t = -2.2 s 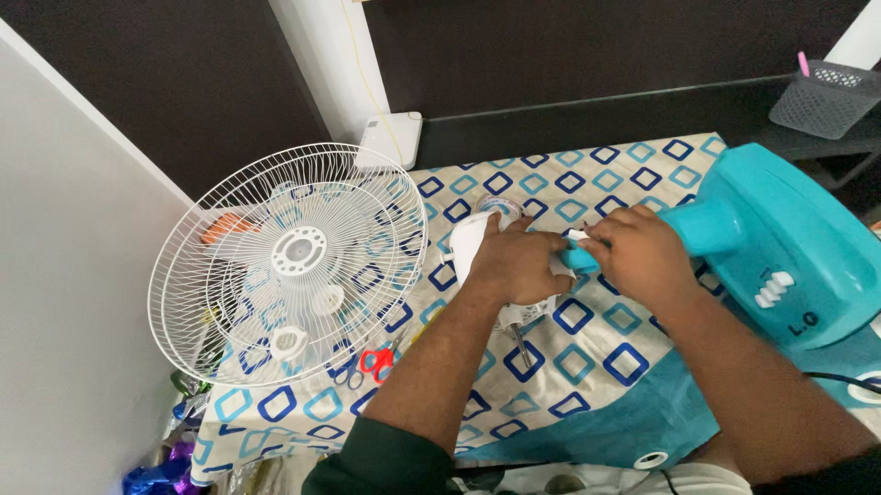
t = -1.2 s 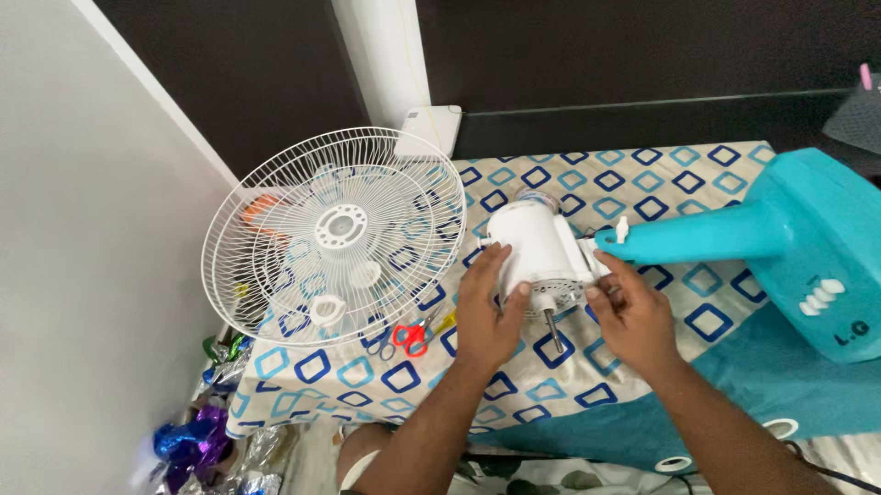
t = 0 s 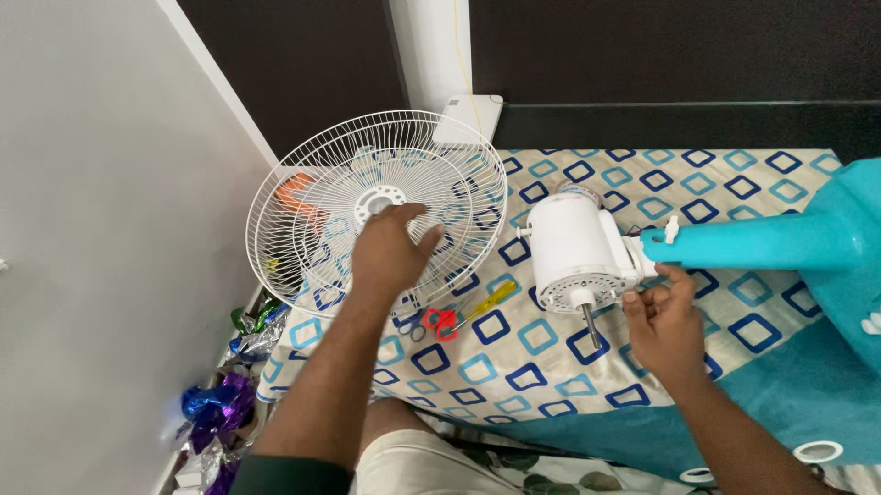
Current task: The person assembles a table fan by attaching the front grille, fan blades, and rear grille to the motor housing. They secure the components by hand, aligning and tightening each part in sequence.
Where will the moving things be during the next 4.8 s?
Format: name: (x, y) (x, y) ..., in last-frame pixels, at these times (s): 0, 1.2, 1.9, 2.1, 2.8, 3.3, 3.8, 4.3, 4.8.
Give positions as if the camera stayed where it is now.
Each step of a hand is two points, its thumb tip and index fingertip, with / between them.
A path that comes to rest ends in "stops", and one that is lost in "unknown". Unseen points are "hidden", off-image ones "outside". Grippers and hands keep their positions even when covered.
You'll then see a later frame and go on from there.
teal fan stand with white motor: (730, 245) (734, 246) (734, 242) (734, 242) (734, 242) (734, 242) (734, 242) (733, 246) (758, 230)
white wire rear grille with perforated hub: (380, 206) (372, 191) (449, 150) (546, 153) (621, 151) (616, 154) (629, 153) (695, 138) (745, 130)
white plastic ring nut: (364, 289) (364, 289) (435, 292) (494, 327) (486, 260) (480, 214) (411, 251) (359, 279) (359, 279)
left hand: (441, 232)/(421, 210) (412, 256)/(387, 195) (495, 256)/(471, 160) (557, 279)/(565, 174) (598, 306)/(575, 255) (489, 236)/(465, 196) (381, 261)/(357, 229) (581, 329)/(599, 316) (577, 284)/(590, 277)
right hand: (628, 295)/(661, 271) (627, 299)/(659, 273) (682, 285)/(674, 266) (754, 326)/(668, 268) (689, 306)/(698, 258) (694, 304)/(706, 258) (712, 297)/(705, 259) (797, 319)/(785, 275) (873, 324)/(867, 275)

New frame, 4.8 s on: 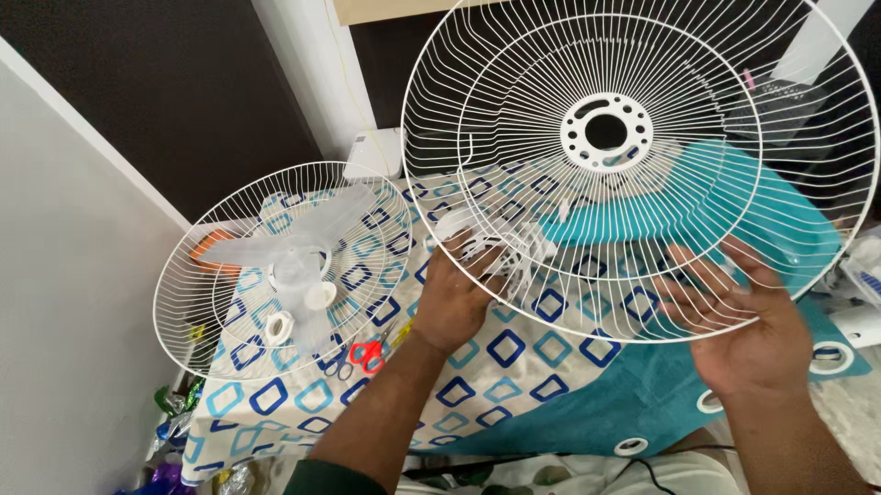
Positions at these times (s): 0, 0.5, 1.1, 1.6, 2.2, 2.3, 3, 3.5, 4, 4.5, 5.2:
teal fan stand with white motor: (633, 217) (650, 211) (644, 209) (641, 211) (641, 211) (641, 211) (637, 212) (642, 248) (634, 241) (636, 244) (651, 261)
white wire rear grille with perforated hub: (606, 132) (638, 117) (576, 116) (476, 186) (467, 209) (465, 210) (460, 203) (468, 199) (471, 198) (478, 177) (481, 226)
left hand: (496, 290)/(507, 281) (508, 240)/(505, 231) (500, 216)/(495, 201) (343, 239)/(376, 208) (303, 278)/(330, 243) (314, 283)/(331, 244) (323, 303)/(334, 246) (327, 284)/(337, 240) (325, 283)/(336, 237) (308, 283)/(329, 223) (321, 264)/(339, 236)
right hand: (734, 282)/(724, 241) (762, 261)/(732, 228) (718, 239)/(677, 222) (651, 254)/(611, 245) (643, 252)/(594, 255) (662, 252)/(592, 255) (761, 271)/(797, 267) (782, 200)/(795, 211) (767, 214)/(798, 207) (770, 217)/(784, 211) (665, 248)/(691, 211)

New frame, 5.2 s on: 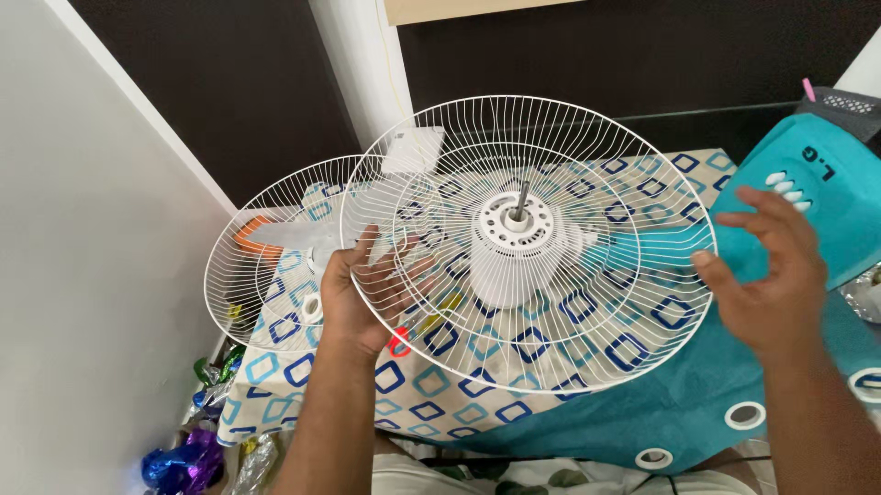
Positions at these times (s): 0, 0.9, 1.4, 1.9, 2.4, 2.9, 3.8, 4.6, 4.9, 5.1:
left hand: (362, 247)/(378, 225) (512, 244)/(506, 216) (503, 269)/(513, 188) (482, 272)/(478, 224) (481, 274)/(512, 209) (400, 206)/(386, 138) (350, 214)/(349, 182) (345, 196)/(366, 173) (346, 206)/(357, 177) (350, 208)/(357, 177)
right hand: (698, 255)/(727, 219) (541, 279)/(550, 203) (538, 285)/(545, 214) (532, 286)/(551, 209) (631, 212)/(681, 172) (676, 212)/(666, 213) (684, 223)/(680, 223) (676, 231)/(675, 234) (684, 227)/(675, 231) (686, 226)/(676, 231)

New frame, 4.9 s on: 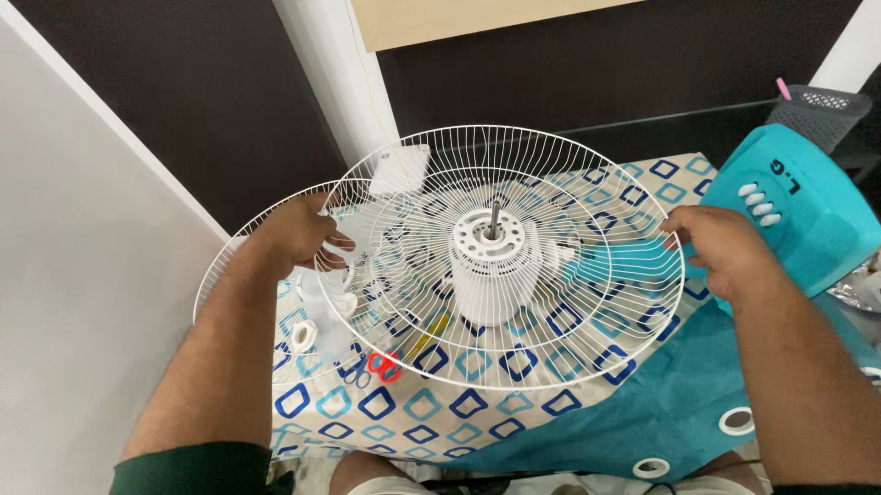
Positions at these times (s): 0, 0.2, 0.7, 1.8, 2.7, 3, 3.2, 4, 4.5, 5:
white plastic ring nut: (301, 336) (301, 336) (301, 336) (301, 336) (301, 336) (301, 336) (301, 336) (301, 336) (311, 327) (321, 314)
left hand: (329, 226)/(340, 196) (334, 228)/(339, 195) (341, 220)/(351, 201) (351, 185)/(358, 194) (346, 200)/(353, 192) (347, 195)/(351, 185) (347, 199)/(356, 189) (294, 243)/(294, 233) (318, 323)/(304, 299) (331, 331)/(325, 298)
right hand: (669, 224)/(661, 228) (670, 223)/(662, 229) (665, 207)/(655, 211) (678, 209)/(661, 220) (669, 206)/(659, 209) (667, 226)/(659, 197) (673, 224)/(664, 202) (597, 225)/(625, 187) (381, 379)/(367, 327) (394, 368)/(386, 314)

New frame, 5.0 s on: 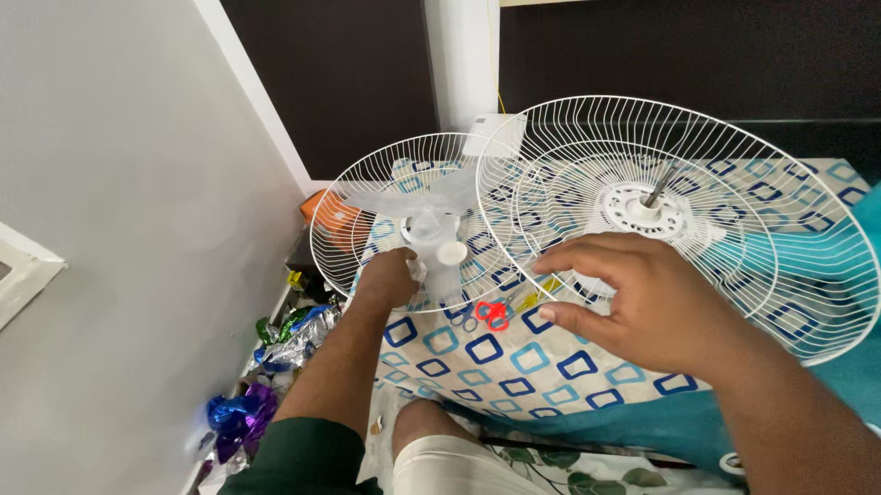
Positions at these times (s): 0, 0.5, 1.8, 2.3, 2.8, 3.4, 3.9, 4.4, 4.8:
white wire rear grille with perforated hub: (644, 210) (644, 210) (635, 236) (638, 232) (642, 234) stops
white plastic ring nut: (416, 269) (376, 155) (634, 225) stops
left hand: (417, 289)/(413, 257) (389, 164)/(373, 146) (607, 271)/(594, 237) (609, 272)/(610, 182) (613, 278)/(612, 185) (613, 278)/(620, 199) (614, 276)/(619, 194) (612, 271)/(613, 190) (616, 272)/(613, 181)
right hand: (538, 320)/(532, 269) (694, 230)/(703, 199) (642, 226)/(630, 198) (625, 247)/(633, 204) (627, 254)/(639, 203) (642, 251)/(632, 202) (645, 246)/(641, 200) (637, 253)/(642, 203) (629, 254)/(641, 205)

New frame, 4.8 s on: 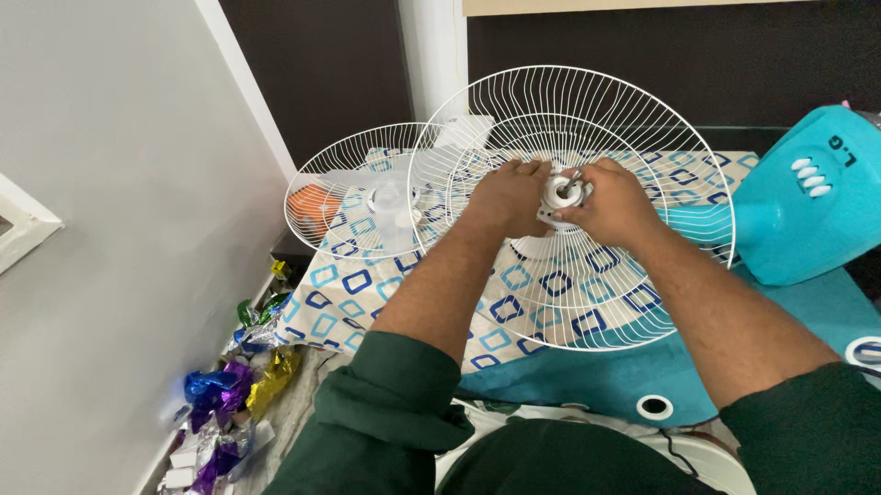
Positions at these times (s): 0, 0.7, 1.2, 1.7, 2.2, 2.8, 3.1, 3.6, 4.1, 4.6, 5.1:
right hand: (557, 221)/(568, 180) (547, 218)/(584, 188) (547, 221)/(589, 199) (552, 213)/(586, 217) (551, 224)/(587, 195) (555, 215)/(577, 214) (558, 214)/(558, 174) (559, 221)/(571, 184) (553, 228)/(569, 166) (549, 206)/(586, 214) (558, 225)/(583, 191)

